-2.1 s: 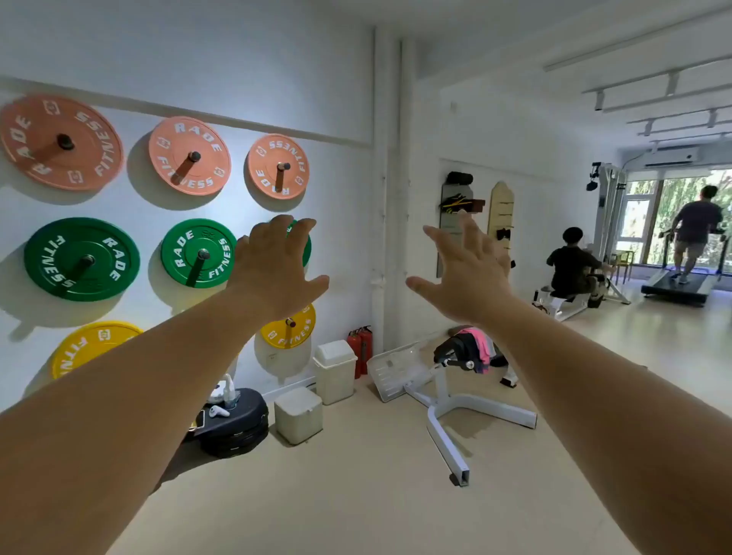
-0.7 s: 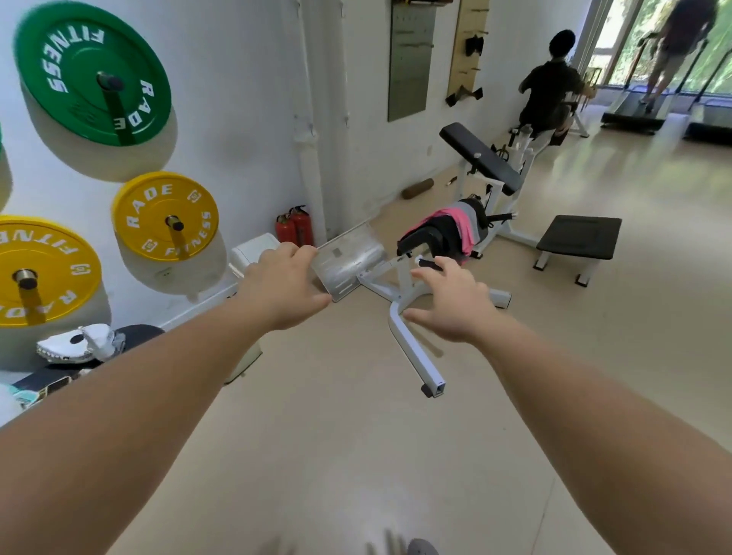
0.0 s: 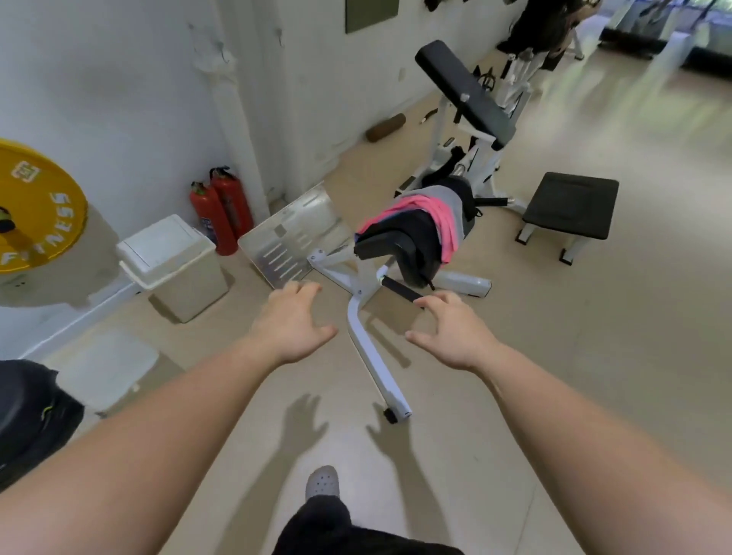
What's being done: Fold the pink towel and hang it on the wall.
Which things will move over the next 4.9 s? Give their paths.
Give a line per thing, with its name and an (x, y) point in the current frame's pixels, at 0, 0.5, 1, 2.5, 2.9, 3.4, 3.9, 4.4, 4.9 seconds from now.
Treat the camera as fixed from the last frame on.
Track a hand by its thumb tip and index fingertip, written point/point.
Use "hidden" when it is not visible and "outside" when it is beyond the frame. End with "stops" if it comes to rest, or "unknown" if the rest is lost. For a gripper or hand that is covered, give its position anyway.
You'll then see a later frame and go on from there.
pink towel: (428, 216) (428, 216) (428, 216) (428, 200) (444, 174) (431, 148) (384, 184) (300, 231) (246, 227)
left hand: (337, 326)/(318, 287) (397, 242)/(385, 223) (412, 211)/(397, 201) (437, 178)/(441, 179) (426, 152)/(424, 151) (379, 149)/(383, 151) (306, 168)/(311, 175) (265, 188)/(273, 189) (226, 170)/(235, 173)
right hand: (404, 330)/(417, 301) (443, 255)/(449, 242) (444, 215)/(445, 208) (444, 173)/(437, 178) (466, 131)/(458, 133) (477, 82)/(470, 85) (430, 115)/(434, 118) (301, 180)/(304, 185) (227, 174)/(227, 159)

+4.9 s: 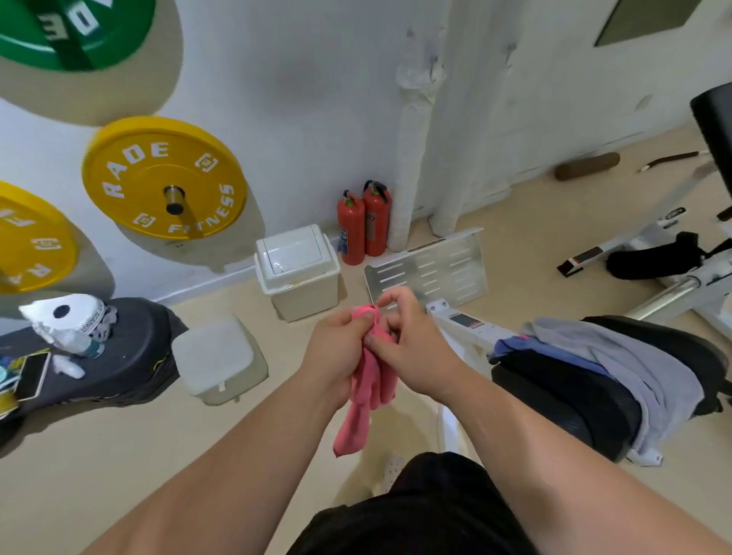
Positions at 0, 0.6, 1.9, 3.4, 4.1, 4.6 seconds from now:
pink towel: (366, 383) (396, 197) (384, 108) (411, 72) (412, 50) (431, 51)
left hand: (371, 314)/(382, 322) (368, 174)/(377, 178) (372, 85)/(375, 84) (394, 41)/(412, 34) (367, 3)/(375, 8) (373, 7)/(383, 6)
right hand: (369, 332)/(379, 310) (407, 191)/(404, 169) (404, 89)/(407, 86) (421, 79)/(427, 81) (469, 31)/(473, 42) (490, 29)/(498, 15)

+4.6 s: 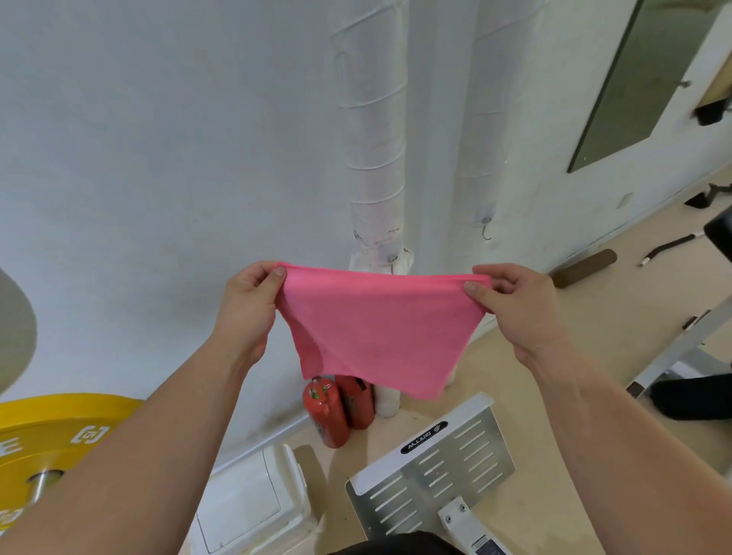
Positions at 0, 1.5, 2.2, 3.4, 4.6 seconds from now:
pink towel: (377, 326) (401, 401) (413, 317) (392, 331) (407, 307)
left hand: (280, 271)/(294, 270) (388, 325)/(396, 312) (371, 304)/(385, 265) (348, 298)/(351, 246) (359, 280)/(350, 252)
right hand: (464, 286)/(473, 268) (387, 316)/(401, 314) (417, 275)/(422, 242) (430, 301)/(434, 293) (440, 289)/(444, 245)

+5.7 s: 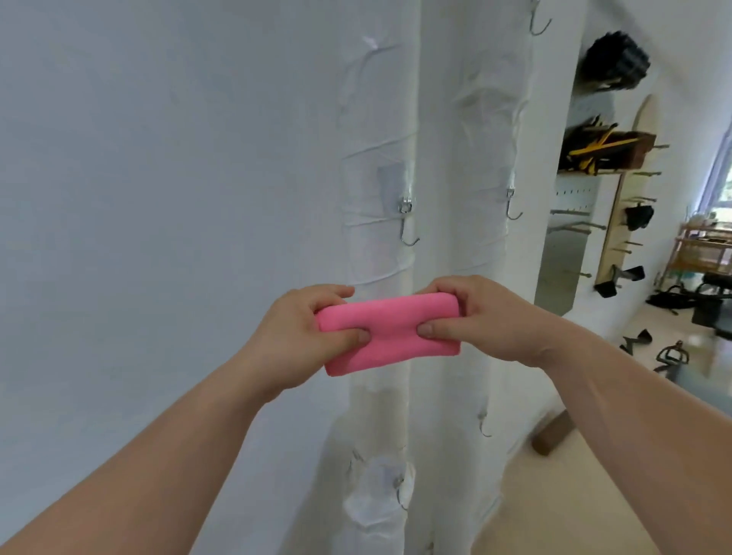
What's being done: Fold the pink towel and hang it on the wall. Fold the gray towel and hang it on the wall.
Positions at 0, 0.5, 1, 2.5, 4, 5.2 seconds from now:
pink towel: (389, 332) (465, 110) outside outside outside hidden
left hand: (363, 337)/(361, 321) (400, 114)/(437, 102) outside outside (408, 19)/outside unknown
right hand: (418, 330)/(418, 317) (474, 128)/(474, 122) outside outside (461, 51)/outside unknown

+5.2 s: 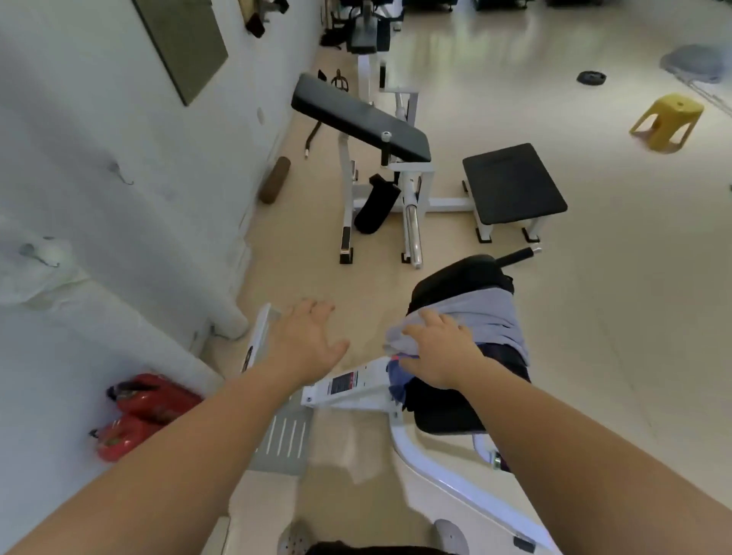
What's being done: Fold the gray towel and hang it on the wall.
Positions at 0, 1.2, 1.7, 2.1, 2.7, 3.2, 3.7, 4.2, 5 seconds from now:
gray towel: (471, 319) (469, 304) (484, 277) (425, 288) (463, 336) (355, 445) (286, 372) (370, 382) (327, 361)
left hand: (352, 337)/(331, 306) (461, 346)/(458, 327) (445, 294)/(442, 302) (406, 270)/(404, 270) (352, 391)/(350, 410) (294, 395)/(289, 401) (244, 378)/(244, 387) (314, 357)/(319, 362) (274, 392)/(281, 389)
right hand: (400, 356)/(403, 325) (498, 339)/(491, 345) (459, 287)/(458, 294) (455, 272)/(448, 279) (477, 224)/(459, 231) (303, 384)/(299, 394) (297, 303)/(294, 314) (389, 367)/(397, 375) (353, 320)/(357, 329)

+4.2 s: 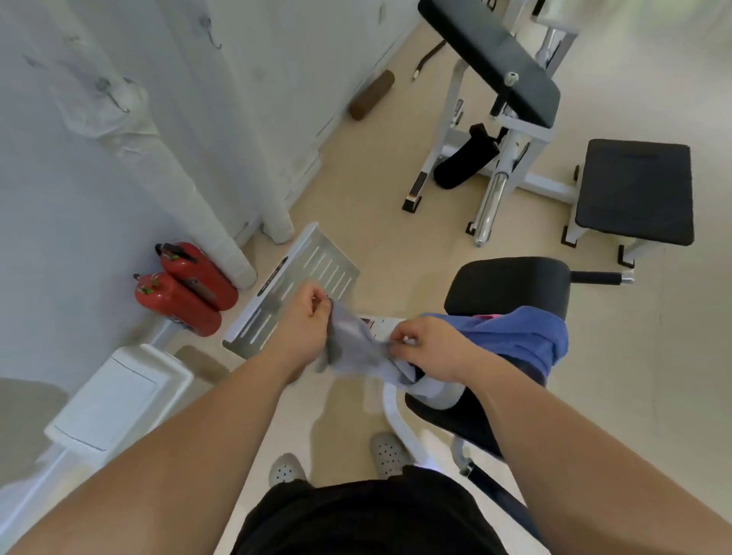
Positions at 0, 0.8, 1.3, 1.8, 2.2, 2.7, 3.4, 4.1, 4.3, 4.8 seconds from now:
gray towel: (366, 351) (329, 312) (314, 334) (315, 336) (330, 336) (319, 340) (291, 331) (216, 313) (252, 307) (288, 274)
left hand: (323, 300)/(326, 307) (271, 317)/(279, 317) (271, 289)/(278, 296) (273, 299)/(274, 300) (283, 281)/(300, 288) (277, 289)/(301, 292) (241, 269)/(256, 284) (61, 271)/(93, 273) (103, 262)/(113, 271) (156, 252)/(164, 264)
right hand: (394, 342)/(399, 353) (377, 279)/(378, 290) (326, 283)/(307, 256) (315, 274)/(314, 286) (326, 289)/(303, 281) (293, 294)/(303, 289) (284, 307)/(299, 310) (336, 265)/(362, 260) (340, 223)/(366, 218) (376, 222)/(378, 219)

